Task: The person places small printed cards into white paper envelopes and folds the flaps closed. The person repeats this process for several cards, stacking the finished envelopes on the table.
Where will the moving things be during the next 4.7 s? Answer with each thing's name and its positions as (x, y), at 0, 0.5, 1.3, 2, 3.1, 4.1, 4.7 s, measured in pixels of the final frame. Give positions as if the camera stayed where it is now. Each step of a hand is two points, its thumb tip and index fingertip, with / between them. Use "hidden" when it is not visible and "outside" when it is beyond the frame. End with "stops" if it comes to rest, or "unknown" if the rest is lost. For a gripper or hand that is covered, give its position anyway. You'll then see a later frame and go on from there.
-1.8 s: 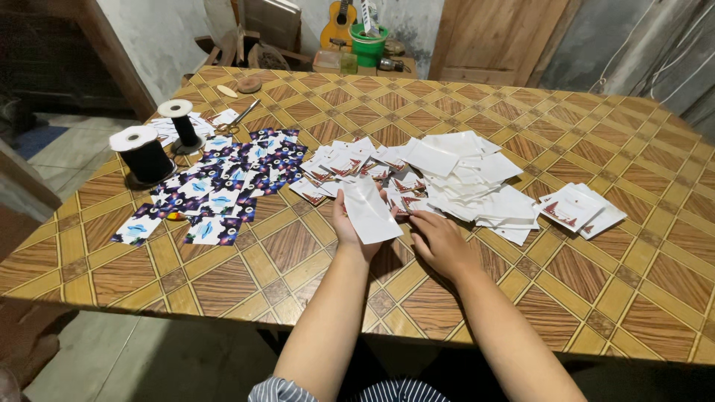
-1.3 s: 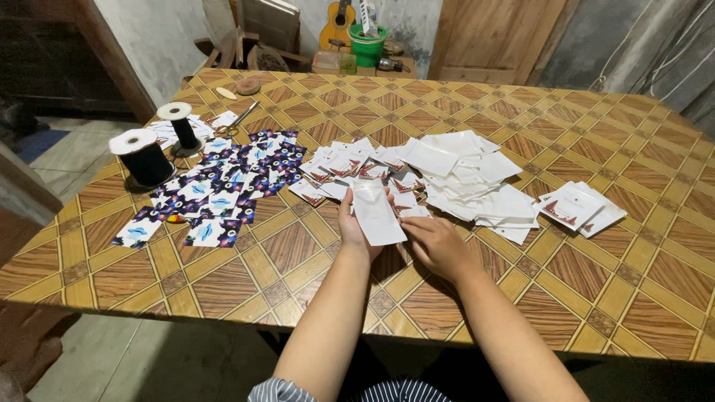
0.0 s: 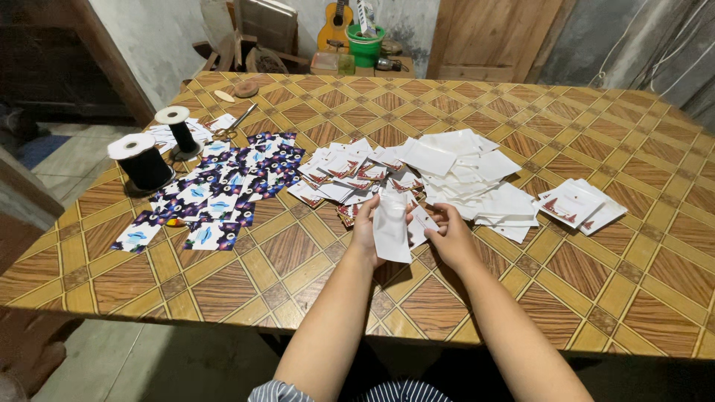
white envelope pouch: (392, 228) (396, 231) (407, 253) (408, 253) (408, 253) (407, 255) (411, 260)
small card with red print: (421, 226) (438, 206) (434, 210) (437, 211) (440, 211) (436, 217) (436, 220)
left hand: (382, 198)/(407, 204) (390, 202)/(412, 213) (413, 214)/(431, 231) (416, 214)/(433, 235) (417, 214)/(433, 236) (416, 214)/(434, 230) (423, 218)/(444, 245)
right hand: (426, 233)/(436, 207) (447, 214)/(449, 210) (448, 210)/(451, 199) (451, 209)/(452, 193) (456, 206)/(455, 192) (448, 212)/(447, 197) (451, 208)/(449, 194)

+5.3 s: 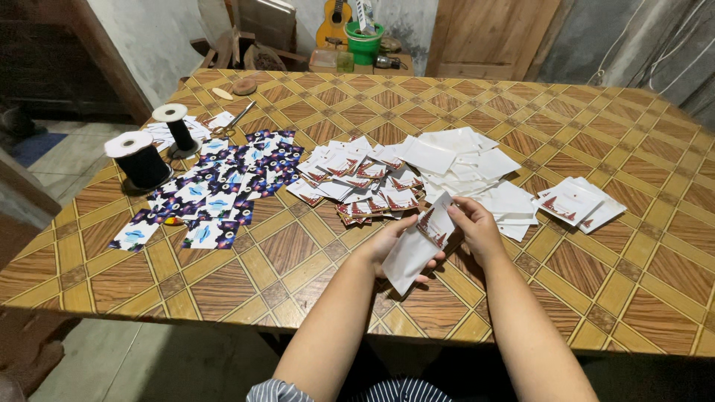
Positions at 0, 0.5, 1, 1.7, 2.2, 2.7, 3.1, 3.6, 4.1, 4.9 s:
white envelope pouch: (410, 258) (409, 259) (408, 257) (409, 256) (407, 255) (407, 257) (401, 233) (400, 250) (400, 251) (401, 257)
small card with red print: (437, 220) (437, 221) (438, 219) (439, 218) (438, 216) (435, 219) (445, 208) (433, 219) (434, 219) (439, 229)
left hand: (423, 216)/(441, 244) (420, 219)/(438, 241) (420, 217)/(437, 240) (418, 216)/(437, 237) (417, 215)/(435, 238) (417, 214)/(436, 241) (403, 201)/(433, 225) (412, 205)/(433, 228) (414, 210)/(431, 230) (422, 218)/(437, 241)
right hand: (448, 208)/(450, 196) (450, 207)/(451, 198) (453, 204)/(452, 197) (446, 205)/(446, 199) (447, 207)/(447, 200) (445, 208)/(445, 204) (454, 204)/(456, 202) (442, 209)/(442, 206) (441, 211)/(442, 206) (447, 222)/(448, 217)

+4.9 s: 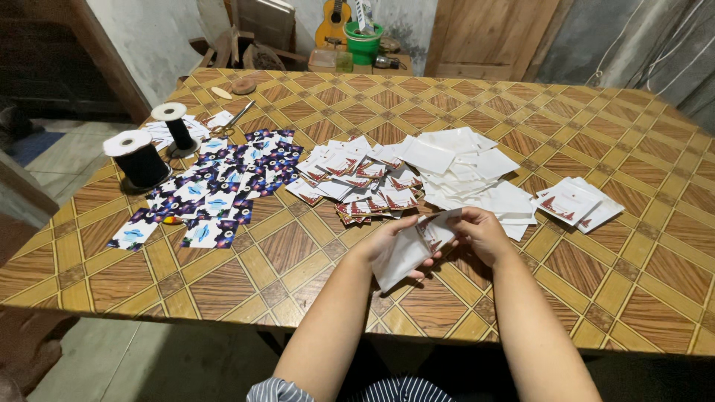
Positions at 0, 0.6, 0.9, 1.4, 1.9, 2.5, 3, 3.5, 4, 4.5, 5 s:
white envelope pouch: (401, 257) (399, 259) (403, 256) (402, 250) (403, 248) (403, 246) (406, 251) (408, 257) (421, 255) (425, 242) (420, 239)
small card with red print: (439, 229) (430, 232) (428, 223) (416, 218) (412, 224) (408, 234) (406, 248) (407, 261) (419, 262) (426, 249) (421, 246)
left hand: (423, 218)/(437, 241) (424, 218)/(437, 240) (419, 213)/(435, 227) (406, 203)/(424, 217) (405, 205)/(424, 217) (402, 204)/(420, 220) (407, 210)/(420, 224) (407, 214)/(419, 228) (426, 222)/(426, 221) (421, 220)/(418, 215) (418, 215)/(419, 214)
right hand: (447, 222)/(448, 217) (440, 227)/(438, 220) (439, 221)/(441, 201) (428, 235)/(436, 197) (427, 235)/(433, 204) (426, 233)/(428, 211) (426, 239)/(426, 229) (433, 243)/(428, 242) (426, 233)/(431, 231) (424, 222)/(429, 212) (421, 213)/(420, 212)

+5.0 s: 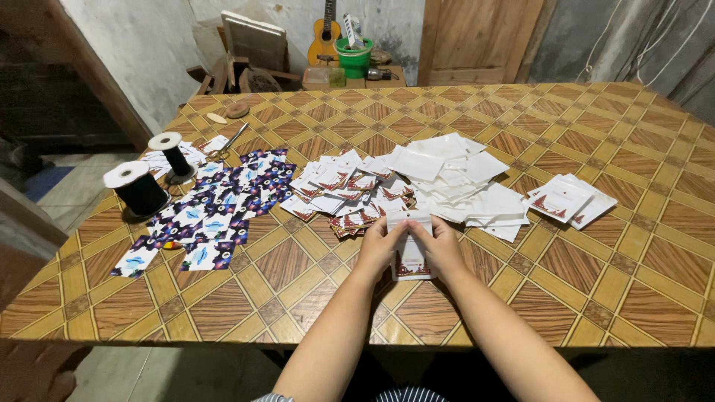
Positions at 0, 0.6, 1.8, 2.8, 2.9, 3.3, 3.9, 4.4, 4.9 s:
white envelope pouch: (411, 246) (412, 247) (411, 247) (461, 181) (494, 174) (557, 205) (550, 211) (552, 207) (544, 211)
small card with red print: (412, 252) (412, 254) (411, 252) (460, 187) (494, 180) (554, 210) (549, 215) (550, 211) (543, 216)
left hand: (407, 222)/(408, 221) (408, 224)/(408, 222) (393, 222)/(397, 215) (387, 217)/(388, 214) (385, 217)/(388, 215) (384, 218)/(388, 216) (387, 220)/(390, 219) (376, 220)/(380, 217) (380, 223)/(385, 223)
right hand: (410, 220)/(409, 219) (410, 221)/(410, 223) (425, 218)/(412, 221) (457, 205)/(461, 203) (489, 201)/(490, 202) (564, 229)/(554, 228) (534, 228)/(536, 226) (519, 232)/(553, 220) (459, 238)/(476, 216)

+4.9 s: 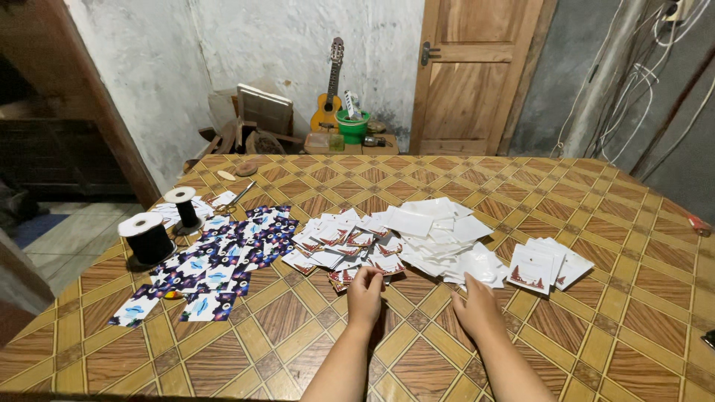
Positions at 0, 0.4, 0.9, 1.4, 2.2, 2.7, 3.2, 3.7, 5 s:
white envelope pouch: (478, 266) (478, 266) (469, 266) (393, 274) (355, 271) (359, 271) (365, 273) (366, 276) (372, 287)
left hand: (379, 276)/(383, 276) (381, 276)/(385, 277) (381, 276)/(386, 277) (413, 282)/(424, 299) (330, 263)/(368, 252) (341, 256)/(372, 252) (342, 257)/(362, 251) (333, 258)/(367, 252) (341, 263)/(355, 260)
right hand: (452, 293)/(467, 272) (455, 290)/(470, 269) (467, 292)/(468, 287) (410, 313)/(413, 305) (369, 306)/(371, 306) (374, 311)/(372, 305) (373, 312)/(373, 308) (381, 304)/(378, 302) (396, 315)/(387, 297)

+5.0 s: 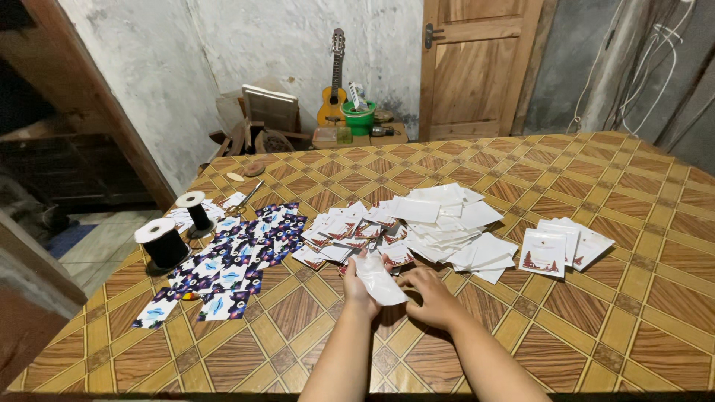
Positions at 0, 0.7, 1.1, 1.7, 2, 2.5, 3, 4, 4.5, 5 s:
white envelope pouch: (379, 279) (386, 285) (386, 285) (386, 286) (388, 287) (391, 289) (392, 291) (396, 296) stops
left hand: (351, 256)/(365, 252) (358, 257)/(378, 251) (361, 257)/(381, 251) (365, 258)/(385, 252) (367, 258)/(388, 254) (370, 259)/(399, 262) (372, 258)/(406, 267) (381, 258)/(414, 274) stops
right hand: (409, 305)/(398, 287) (417, 289)/(402, 276) (417, 288)/(405, 273) (418, 285)/(406, 271) (420, 279)/(408, 266) (410, 292)/(405, 276) (425, 271)/(421, 264) (423, 279)/(414, 261) (432, 266)/(428, 263) (426, 271)/(420, 259)

